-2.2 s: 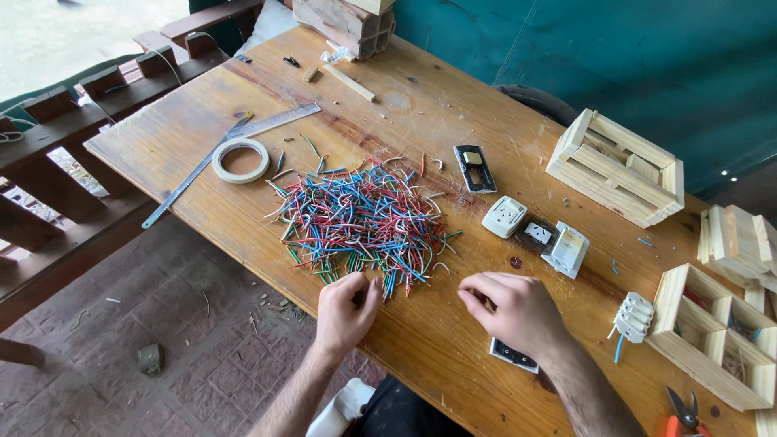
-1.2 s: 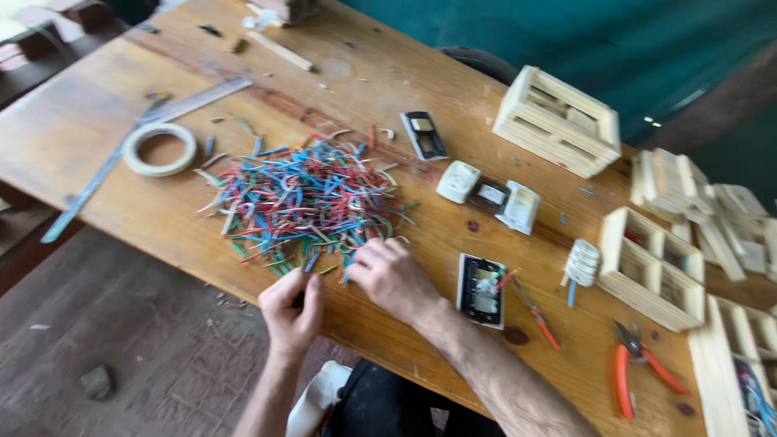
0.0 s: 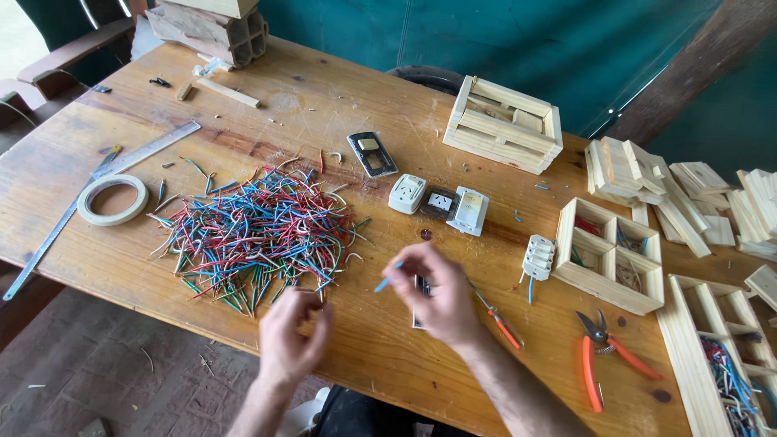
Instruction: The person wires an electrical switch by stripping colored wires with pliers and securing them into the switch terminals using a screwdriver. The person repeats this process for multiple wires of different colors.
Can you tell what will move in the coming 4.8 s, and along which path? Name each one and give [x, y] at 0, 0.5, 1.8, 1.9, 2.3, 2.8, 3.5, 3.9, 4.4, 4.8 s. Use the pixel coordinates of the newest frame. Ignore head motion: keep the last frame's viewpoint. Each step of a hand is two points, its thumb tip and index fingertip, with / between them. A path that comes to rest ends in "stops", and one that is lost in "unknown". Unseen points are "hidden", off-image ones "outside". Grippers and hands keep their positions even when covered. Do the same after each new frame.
short blue wire: [388, 278] [470, 284] [459, 303] [458, 305] [468, 308] [540, 271] [499, 286] [484, 286] [486, 291] [477, 293]
black switch with white rim and wires: [421, 301] [421, 301] [421, 301] [421, 301] [421, 301] [439, 298] [428, 309] [433, 310] [438, 305] [438, 290]
left hand: [327, 307]/[322, 311] [452, 297]/[452, 295] [430, 296]/[420, 326] [429, 294]/[418, 329] [453, 295]/[443, 317] [455, 323]/[425, 283] [414, 287]/[445, 275] [418, 303]/[448, 286] [442, 312]/[444, 292] [439, 296]/[445, 282]
right hand: [387, 275]/[393, 269] [483, 285]/[486, 280] [486, 306]/[485, 308] [485, 306]/[484, 308] [470, 309]/[472, 306] [518, 271]/[507, 261] [482, 281]/[480, 279] [470, 287]/[468, 286] [471, 287]/[462, 281] [469, 294]/[467, 284]

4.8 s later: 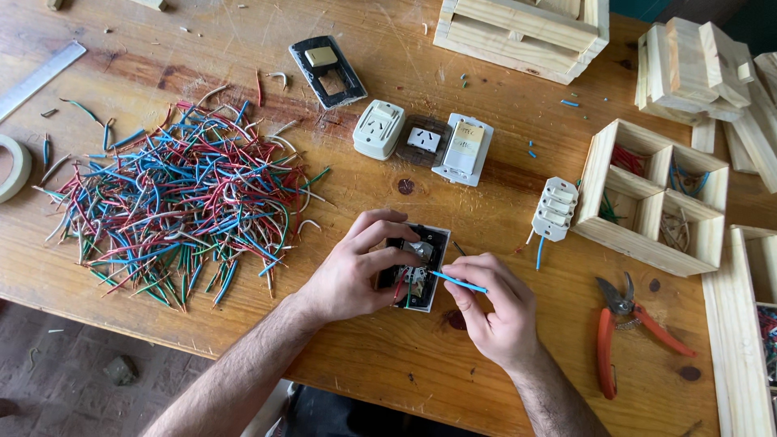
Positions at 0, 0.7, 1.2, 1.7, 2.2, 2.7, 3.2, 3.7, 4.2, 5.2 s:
short blue wire: [460, 283] [474, 267] [464, 277] [454, 286] [409, 298] [429, 324] [426, 319] [416, 298] [421, 313] [424, 321]
black switch with white rim and wires: [413, 268] [402, 256] [392, 239] stops
orange-handled cutting pliers: [623, 312] [623, 312] [623, 312] [623, 312] [623, 312] [624, 312] [602, 325] [476, 338] [462, 335] [468, 345]
left hand: [413, 279]/[419, 264] [405, 267]/[407, 239] [426, 312]/[442, 299] [450, 315]/[453, 285] [426, 306]/[422, 299] [436, 333]/[407, 331] [429, 325]/[413, 322] [413, 313]/[417, 297] [417, 321]/[418, 326] [430, 330]/[423, 337]
right hand: [450, 283]/[447, 270] [466, 272]/[472, 265] [456, 281]/[461, 269] [477, 288]/[476, 282] [470, 295]/[470, 298] [573, 342]/[665, 308] [595, 377]/[623, 330] [474, 372]/[481, 364] [459, 369]/[462, 349] [465, 377]/[466, 360]

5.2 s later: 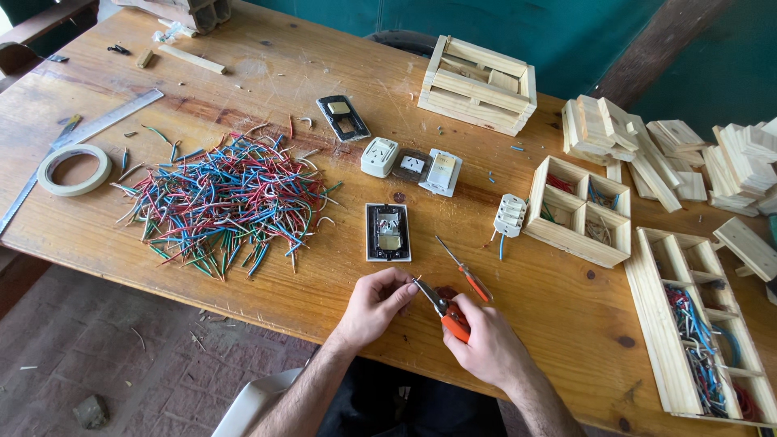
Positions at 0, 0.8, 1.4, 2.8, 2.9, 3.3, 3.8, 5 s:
right hand: [445, 327]/[445, 315] [440, 328]/[451, 324] [441, 333]/[440, 302] stops

